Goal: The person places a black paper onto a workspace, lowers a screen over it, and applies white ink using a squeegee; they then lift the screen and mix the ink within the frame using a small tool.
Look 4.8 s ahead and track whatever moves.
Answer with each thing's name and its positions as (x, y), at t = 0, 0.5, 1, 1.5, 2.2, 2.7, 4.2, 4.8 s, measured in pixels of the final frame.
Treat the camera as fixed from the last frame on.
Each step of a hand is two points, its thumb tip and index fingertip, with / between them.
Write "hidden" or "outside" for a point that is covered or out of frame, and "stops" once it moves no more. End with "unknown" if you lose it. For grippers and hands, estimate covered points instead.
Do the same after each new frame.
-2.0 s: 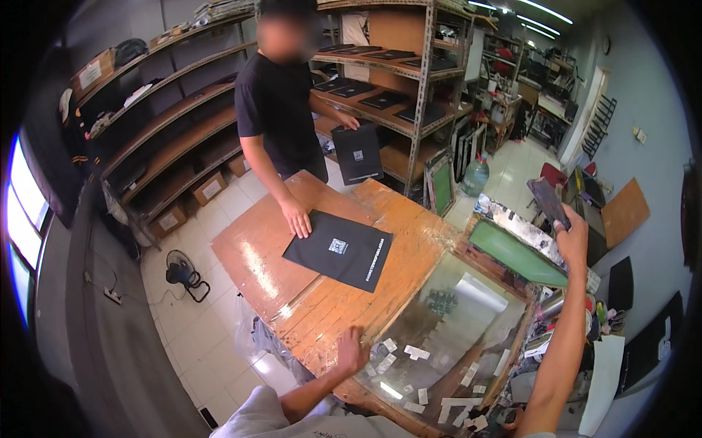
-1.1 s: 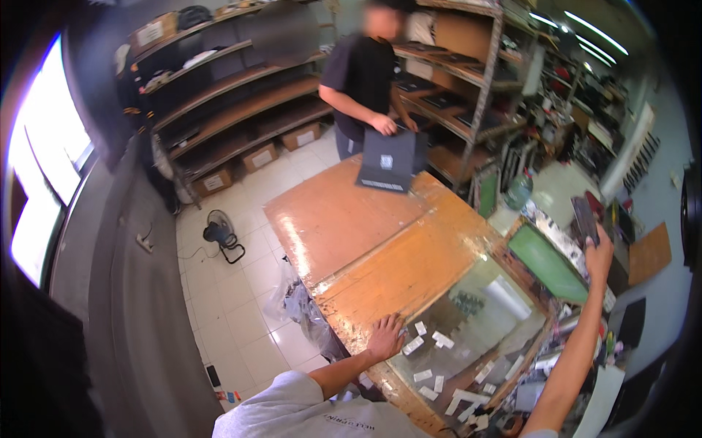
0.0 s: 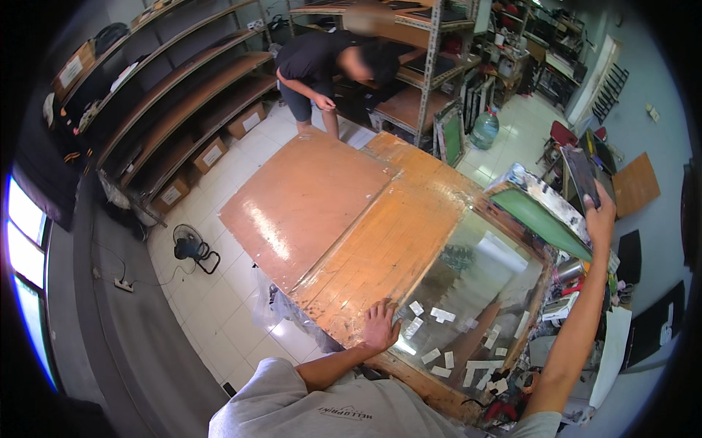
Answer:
dark ink-stained squeegee: (580, 175) (579, 177) (573, 172) (574, 174) (582, 176) (593, 178) (603, 181) (605, 185)
left hand: (400, 321)/(395, 303) (397, 325)/(392, 305) (395, 322)/(391, 303) (399, 321)/(393, 302) (400, 322)/(395, 303) (401, 322)/(399, 304) (321, 265)/(316, 248) (284, 192)/(272, 171)
right hand: (590, 199)/(594, 179) (589, 200)/(592, 180) (582, 195)/(585, 174) (585, 195)/(588, 174) (591, 198)/(594, 177) (600, 201)/(605, 182) (611, 204)/(617, 188) (610, 206)/(616, 191)

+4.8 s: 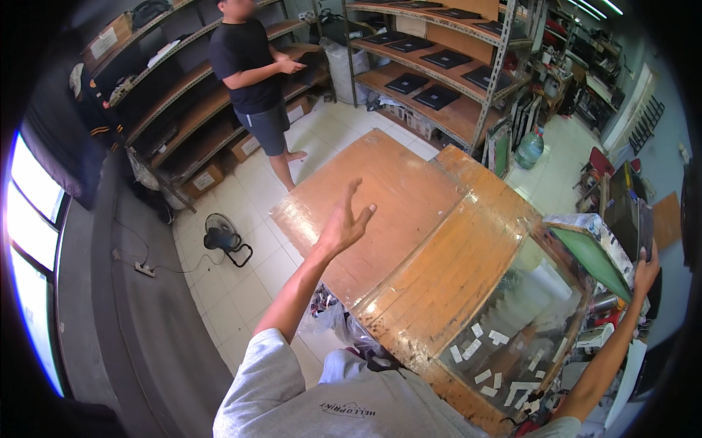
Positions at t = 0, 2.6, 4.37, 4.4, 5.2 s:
hinged green printing screen: (592, 255) (599, 258) (606, 248) (606, 248) (608, 259)
black paper bag with white print: hidden (411, 231) (441, 309) (443, 308) (510, 295)
left hand: (372, 205)/(357, 179) (413, 292)/(403, 268) (488, 297)/(489, 272) (487, 300)/(488, 274) (539, 323)/(547, 303)
right hand: (646, 249)/(653, 236) (648, 256)/(656, 250) (642, 239)/(642, 223) stops

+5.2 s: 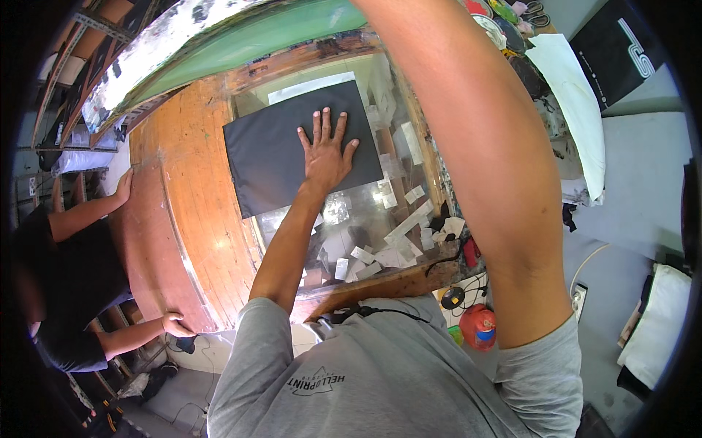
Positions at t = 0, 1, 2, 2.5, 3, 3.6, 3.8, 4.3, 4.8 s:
dark ink-stained squeegee: hidden hidden (296, 73) (325, 208) (334, 212) (311, 90) (312, 120) (233, 115) outside
hinged green printing screen: (247, 44) (248, 46) (314, 137) (316, 135) (321, 135) (322, 135) (317, 139) (288, 149) (239, 48)
black paper bag with white print: (302, 148) hidden (240, 174) (240, 174) (240, 174) (240, 174) (240, 174) (240, 174) (304, 154)
right hand: outside outside (309, 79)/(291, 74) (343, 215)/(319, 199) (345, 224)/(327, 209) (317, 97)/(302, 93) (325, 126)/(303, 117) (291, 110)/(259, 87) outside

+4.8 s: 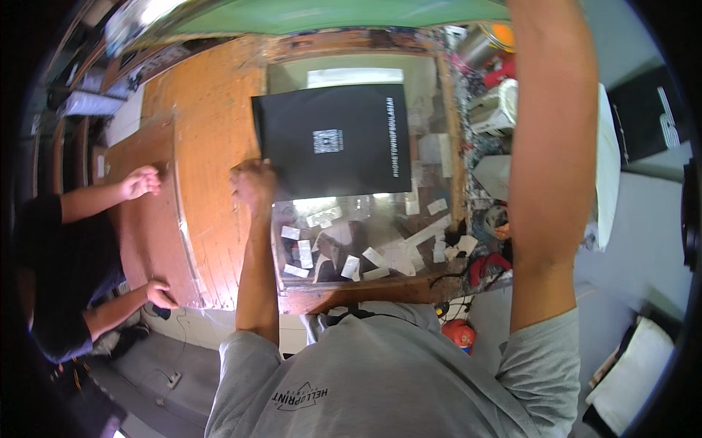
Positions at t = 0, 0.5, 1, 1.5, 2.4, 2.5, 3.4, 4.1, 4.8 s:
dark ink-stained squeegee: outside outside outside outside (359, 74) (353, 80) (361, 31) stops
hinged green printing screen: (329, 11) outside outside (397, 1) (351, 127) (350, 127) (358, 127) stops
black paper bag with white print: (332, 141) (226, 179) (53, 151) (53, 151) (53, 151) (53, 151) hidden hidden hidden
left hand: (264, 162)/(252, 168) (190, 203)/(189, 207) (237, 235)/(209, 237) (301, 227)/(296, 204) (319, 238)/(320, 242) (315, 240)/(317, 245) (294, 232)/(313, 227) (291, 224)/(309, 220) (263, 227)/(252, 219)

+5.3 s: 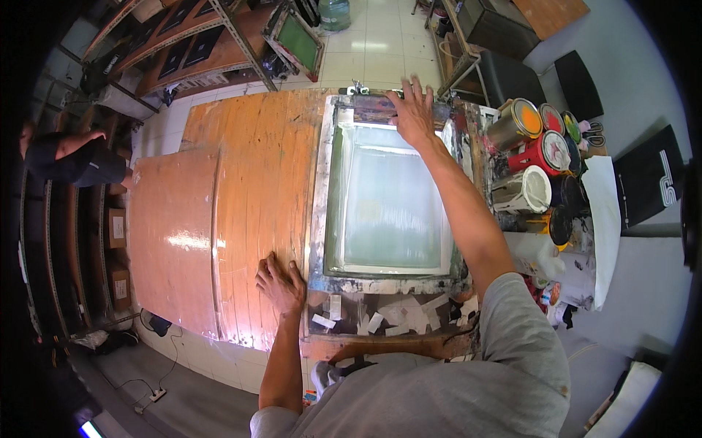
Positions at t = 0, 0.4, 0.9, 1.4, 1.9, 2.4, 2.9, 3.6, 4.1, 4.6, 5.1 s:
dark ink-stained squeegee: (389, 109) (408, 184) (405, 209) (385, 112) (396, 107) stops
small crumpled whitish rag: hidden hidden hidden hidden hidden (578, 146) (427, 172) (413, 177) stops
pink cloth scrap: hidden hidden hidden hidden hidden hidden (440, 176) (436, 183) (540, 119) (561, 148) (561, 148)
right hand: (398, 111)/(390, 98) (412, 191)/(411, 166) (400, 212)/(392, 196) (389, 115)/(378, 92) (533, 108)/(531, 102) (582, 148)/(581, 145) (446, 170)/(442, 166) (452, 184)/(447, 177) (565, 134)/(567, 127) (599, 166)/(608, 158) (520, 258)/(560, 243)

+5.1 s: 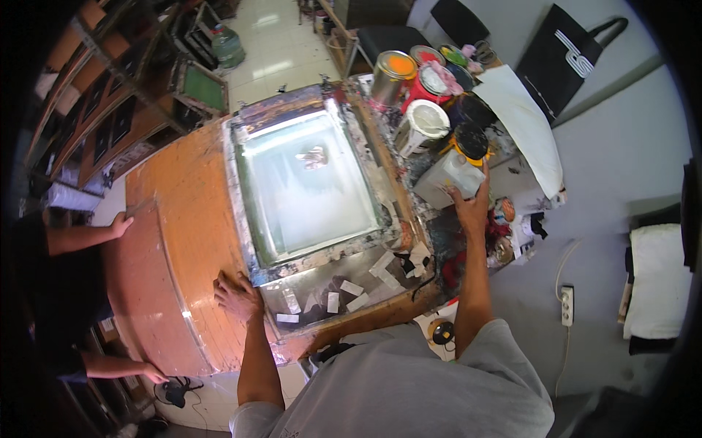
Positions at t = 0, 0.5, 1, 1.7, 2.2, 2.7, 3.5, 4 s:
small crumpled whitish rag: (314, 158) (314, 158) (314, 158) (314, 158) (314, 158) (323, 163) (263, 167) (273, 226)
translucent plastic jug: (450, 180) (401, 192) (389, 199) (439, 173) stops
left hand: (239, 275)/(220, 273) (243, 274)/(223, 272) (244, 275)/(224, 272) (253, 273)/(230, 271) (252, 269)/(232, 267) (261, 276)/(236, 273) (248, 277)/(227, 275) (248, 277)/(228, 275)
right hand: (448, 191)/(483, 161) (381, 184)/(376, 140) (356, 189)/(361, 157) (464, 175)/(484, 153) (350, 152)/(349, 140) (350, 161)/(344, 156) (280, 166)/(270, 168) (293, 233)/(285, 238)

